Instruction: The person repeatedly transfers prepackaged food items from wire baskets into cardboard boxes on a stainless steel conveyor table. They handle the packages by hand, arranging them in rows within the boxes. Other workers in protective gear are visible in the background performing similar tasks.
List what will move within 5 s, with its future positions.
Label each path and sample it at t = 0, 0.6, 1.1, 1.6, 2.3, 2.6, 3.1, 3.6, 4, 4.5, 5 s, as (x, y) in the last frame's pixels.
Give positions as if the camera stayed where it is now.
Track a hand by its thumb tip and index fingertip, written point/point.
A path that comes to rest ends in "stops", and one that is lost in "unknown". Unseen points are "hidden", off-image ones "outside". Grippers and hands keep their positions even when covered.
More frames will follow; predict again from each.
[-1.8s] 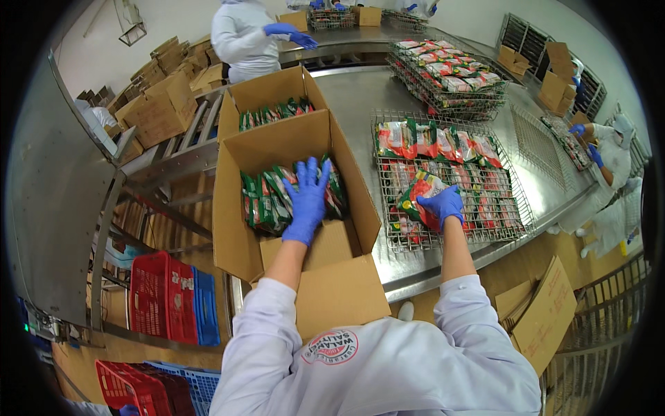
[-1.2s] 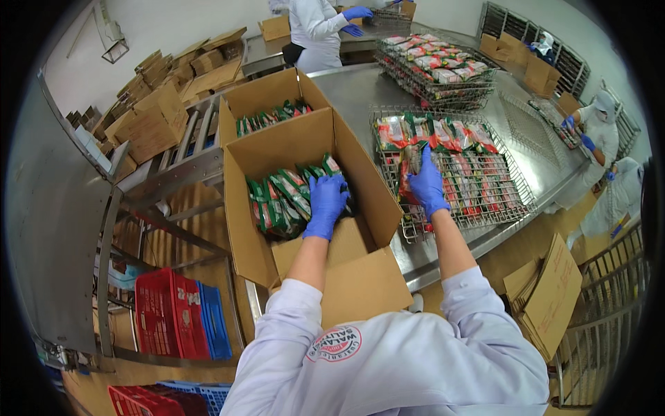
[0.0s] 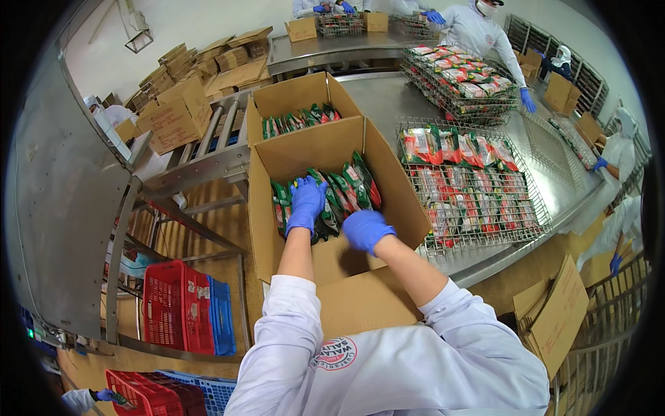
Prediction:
shallow wire tray: (470, 185) (470, 185) (481, 195) (473, 191) stops
bunch of red and green food packets: (459, 149) (459, 149) (459, 149) (463, 153) (445, 150) (440, 157) (449, 161) (424, 152) (434, 157) (429, 152) (476, 100)
left hand: (326, 181)/(308, 175) (297, 173)/(299, 165) (478, 109)/(468, 79) (435, 131)/(399, 128) (450, 144)/(418, 135) (441, 148)/(412, 128) (439, 150)/(412, 132) (412, 145)/(410, 142) (431, 145)/(410, 128) (414, 145)/(400, 138) (475, 124)/(454, 82)
right hand: (351, 235)/(352, 233) (350, 246)/(340, 238) (526, 201)/(525, 203) (494, 151)/(508, 158) (457, 136)/(445, 139) (461, 150)/(456, 149) (510, 155)/(504, 152) (443, 158)/(450, 151) (446, 163)/(447, 157) (452, 153)/(456, 148) (476, 128)/(484, 112)

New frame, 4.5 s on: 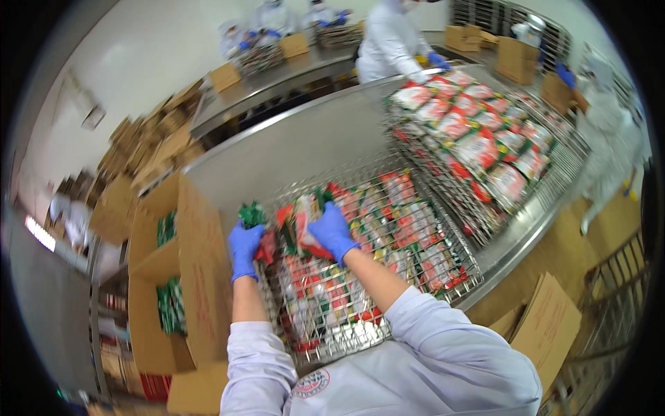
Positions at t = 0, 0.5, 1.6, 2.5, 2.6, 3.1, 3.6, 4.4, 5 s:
shallow wire tray: (366, 253) (366, 253) (366, 253) (366, 253) (366, 253) (366, 253) (358, 260) (476, 170) (523, 144)
bunch of red and green food packets: (286, 227) (146, 268) (190, 342) stops
red and green food packet: hidden (306, 222) (306, 222) (300, 222) (292, 221) (190, 340) (183, 371) stops
left hand: (264, 226)/(254, 219) (151, 297)/(109, 281) (175, 339)/(172, 329) (156, 358)/(150, 348) (150, 360)/(144, 350) (158, 368)/(155, 360) (235, 399)/(230, 380) (344, 296)/(326, 254) (317, 243)/(306, 237)
right hand: (309, 223)/(321, 211) (166, 291)/(165, 271) (175, 344)/(179, 331) (301, 229)/(318, 219) (291, 229)/(307, 217) (203, 346)/(207, 342) (369, 341)/(375, 319) (485, 263)/(486, 257) (535, 135)/(549, 119)

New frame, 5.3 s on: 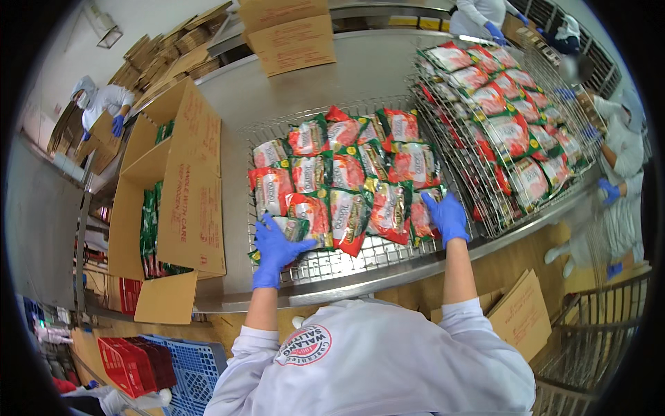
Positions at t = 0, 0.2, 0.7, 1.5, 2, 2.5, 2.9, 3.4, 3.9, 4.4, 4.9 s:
bunch of red and green food packets: (351, 218) (344, 220) (349, 215) (195, 237) (145, 243) (184, 245) (186, 244) (174, 252) (194, 242) (192, 244) (203, 242)
left hand: (311, 244)/(264, 214) (306, 246)/(274, 206) (314, 209)/(307, 192) (212, 249)/(184, 178) (146, 241)/(151, 218) (176, 224)/(177, 216) (197, 235)/(184, 213) (194, 227)/(191, 227) (197, 215)/(195, 203) (202, 204)/(205, 199) (220, 217)/(221, 218)
right hand: (418, 196)/(446, 192) (404, 209)/(451, 188) (383, 209)/(384, 196) (243, 247)/(242, 170) (154, 224)/(159, 193) (195, 209)/(202, 196) (184, 214)/(188, 206) (174, 253)/(177, 240) (203, 235)/(209, 234) (188, 244)/(198, 244) (209, 255)/(214, 255)

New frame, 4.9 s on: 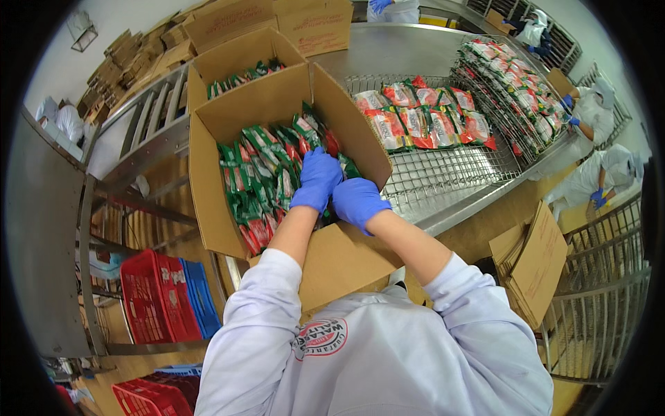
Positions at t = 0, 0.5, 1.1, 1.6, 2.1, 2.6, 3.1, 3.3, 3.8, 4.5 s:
open cardboard box of food packets: (286, 177) (286, 177) (286, 177) (290, 177) (286, 181) (236, 59) stops
empty cardboard box with red print: (538, 262) (538, 262) (538, 262) (538, 262) (538, 262) (538, 262) (550, 260) (543, 264) (534, 265) (603, 148)
left hand: (335, 165)/(328, 169) (315, 170)/(317, 157) (201, 265)/(173, 234) (233, 227)/(243, 221) (198, 250)/(211, 236) (240, 98)/(202, 87) (235, 90)/(230, 68) (308, 116)/(309, 104) (448, 192)/(439, 179) (505, 249)/(512, 222)
right hand: (343, 202)/(346, 203) (329, 156)/(332, 159) (403, 221)/(405, 201) (364, 162)/(350, 164) (362, 174)/(343, 185) (416, 143)/(399, 140) (516, 273)/(512, 278) (518, 285)/(509, 290) (509, 302)/(505, 302) (464, 271)/(503, 213)

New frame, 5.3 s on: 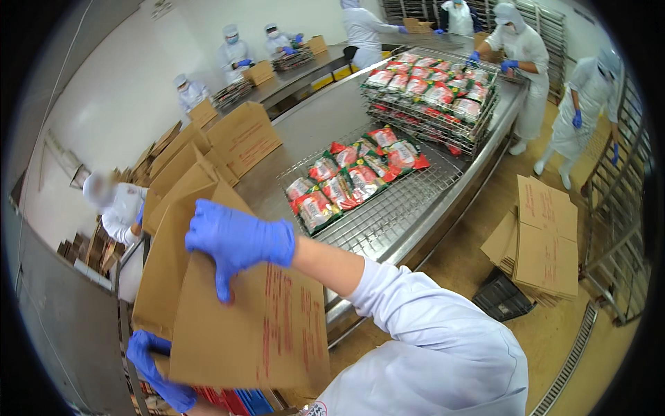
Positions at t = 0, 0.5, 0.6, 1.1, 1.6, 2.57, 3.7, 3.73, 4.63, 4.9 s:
empty cardboard box with red print: (234, 302) (240, 258) (240, 257) (231, 288) (255, 282) (235, 271) (219, 244) stops
left hand: (161, 326)/(165, 333) (212, 209)/(212, 201) (202, 205)/(204, 193) (125, 259)/(122, 255) (213, 249)/(198, 231) (187, 336)/(176, 325) (417, 111)/(421, 108) (417, 111)/(421, 107) (357, 97)/(346, 104) (330, 105)/(332, 111)
right hand: (231, 301)/(209, 254) (213, 283)/(209, 247) (215, 279)/(213, 244) (200, 309)/(201, 290) (252, 300)/(257, 293) (282, 267)/(274, 236) (492, 128)/(483, 121) (494, 129)/(485, 121) (514, 104)/(507, 88) (498, 88)/(490, 76)

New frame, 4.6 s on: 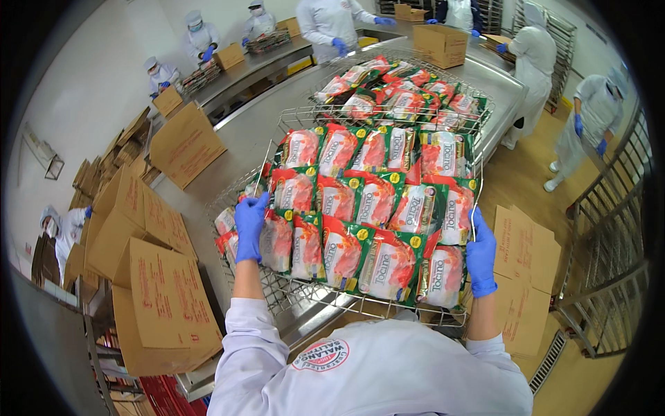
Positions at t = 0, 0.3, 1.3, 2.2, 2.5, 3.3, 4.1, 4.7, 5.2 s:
wire tray of neatly arranged packets: (364, 213) (343, 219) (354, 186) (354, 186) hidden hidden hidden hidden hidden
wire tray of jumbled packets: (400, 96) (400, 96) (408, 116) (352, 150) (303, 217) (277, 224) stops
stack of wire trays with packets: (376, 186) (376, 186) (376, 186) (376, 186) (376, 186) (411, 129) (409, 99) (424, 88) (424, 88)
left hand: (265, 196)/(255, 202) (230, 220)/(235, 224) (324, 97)/(313, 84) (197, 136)/(191, 149) (198, 289)/(197, 300) (382, 177)/(385, 138) (440, 116)/(445, 98) (416, 116)/(408, 109) (220, 293)/(221, 284)
right hand: (469, 241)/(474, 209) (454, 220)/(454, 192) (455, 149)/(468, 138) (458, 153)/(461, 127) (388, 177)/(385, 150) (433, 187)/(442, 167) (478, 120)/(490, 113) (351, 155)/(343, 128) (320, 320)/(325, 287)

